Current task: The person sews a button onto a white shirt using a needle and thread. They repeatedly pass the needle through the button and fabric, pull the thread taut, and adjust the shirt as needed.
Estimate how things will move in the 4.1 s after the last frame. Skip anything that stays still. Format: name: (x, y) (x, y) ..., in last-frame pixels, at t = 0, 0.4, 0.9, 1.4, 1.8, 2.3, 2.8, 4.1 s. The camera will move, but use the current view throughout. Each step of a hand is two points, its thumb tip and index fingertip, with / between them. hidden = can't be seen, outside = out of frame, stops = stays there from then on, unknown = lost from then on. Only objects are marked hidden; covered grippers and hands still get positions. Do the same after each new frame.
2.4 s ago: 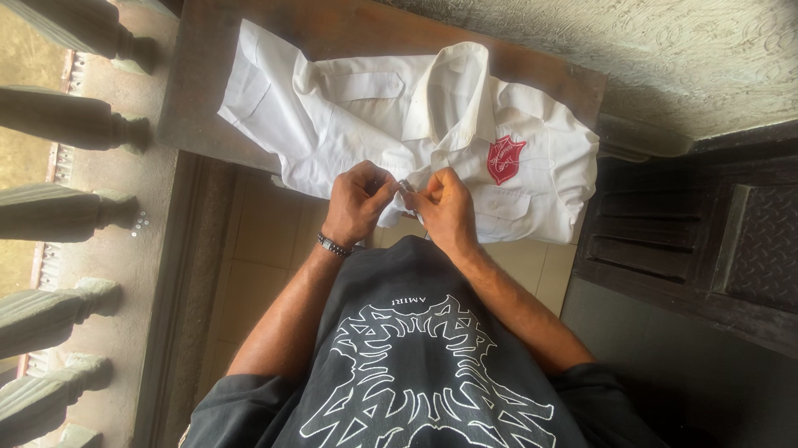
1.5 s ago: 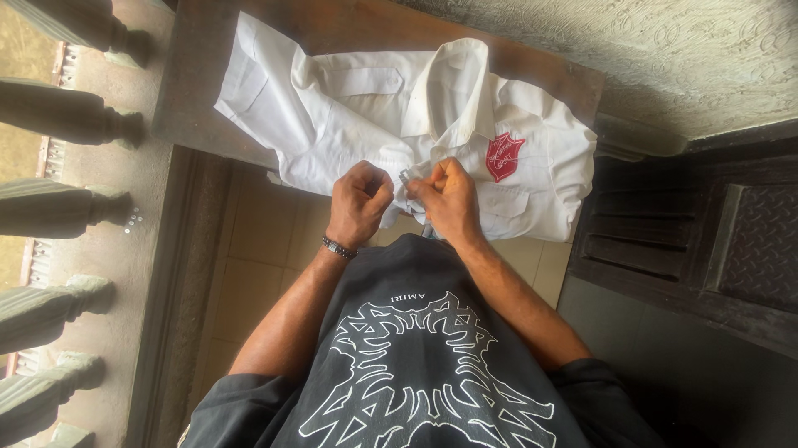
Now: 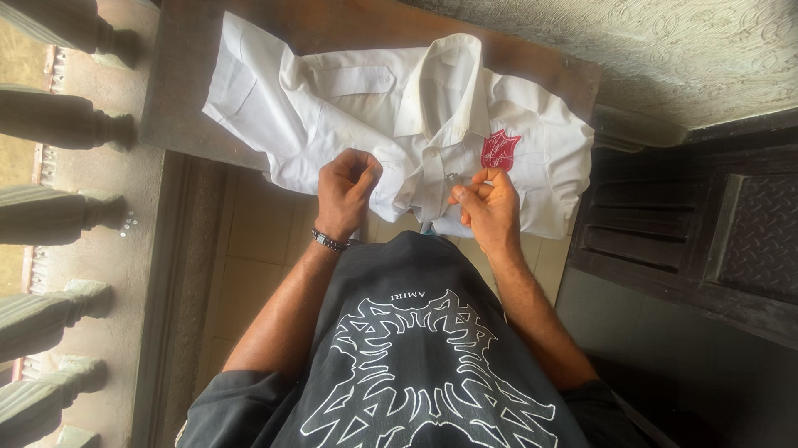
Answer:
razor blade: (454, 182) (471, 178) (511, 166) (516, 161) (513, 152) (530, 141) (594, 77) (594, 77)
left hand: (376, 167)/(374, 171) (394, 167)/(392, 174) (462, 166)/(457, 162) (392, 156)/(389, 149) (379, 139)/(397, 101) (421, 98)/(405, 45) (425, 98)/(408, 56) (488, 147)/(490, 130)
right hand: (459, 188)/(471, 181) (474, 181)/(484, 172) (501, 169)/(512, 162) (505, 171)/(513, 159) (500, 161)/(497, 161) (532, 139)/(529, 143) (576, 95)/(575, 99) (536, 134)/(536, 129)

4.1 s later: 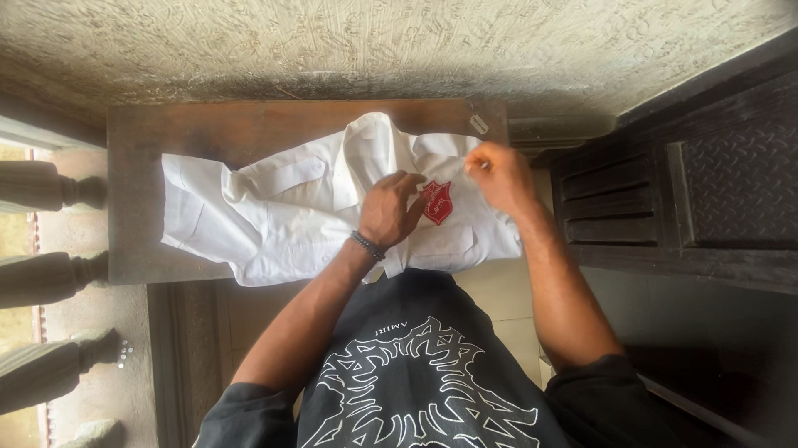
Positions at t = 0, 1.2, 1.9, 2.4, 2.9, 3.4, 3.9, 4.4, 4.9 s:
white shirt with red badge: (349, 208) (349, 208) (349, 208) (349, 208) (349, 208) (349, 208) (357, 218) (362, 221) (354, 218)
needle with white thread: hidden hidden (602, 147) (499, 112) (447, 111) (457, 103) (452, 110) stops
left hand: (425, 196)/(421, 181) (454, 199)/(452, 182) (492, 106)/(497, 109) (434, 82)/(430, 93) (413, 114)/(407, 111) (318, 128)/(315, 114) (268, 199)/(267, 193) (257, 199)/(258, 191) (237, 201)/(243, 188)
right hand: (466, 168)/(465, 163) (533, 119)/(525, 118) (483, 140)/(476, 125) (474, 116)/(469, 114) (447, 132)/(447, 126) (476, 127)/(471, 118) (451, 173)/(452, 158) (454, 196)/(459, 186) (426, 170)/(428, 137)

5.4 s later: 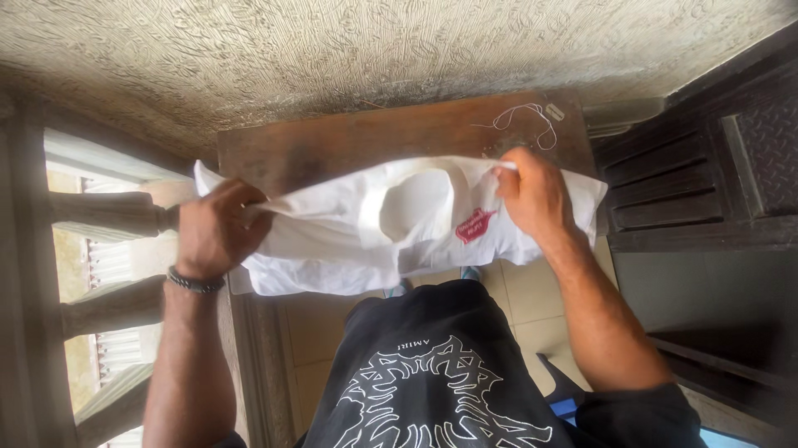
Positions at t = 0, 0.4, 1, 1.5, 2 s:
white shirt with red badge: (399, 230) (376, 174) (377, 187) (385, 186) (391, 192)
left hand: (266, 205)/(261, 200) (245, 93)/(215, 61) (393, 238)/(383, 215) (386, 223)/(383, 218) (390, 225)/(376, 212)
right hand: (500, 168)/(502, 167) (458, 64)/(470, 29) (411, 218)/(412, 200) (396, 206)/(398, 198) (393, 224)/(399, 203)

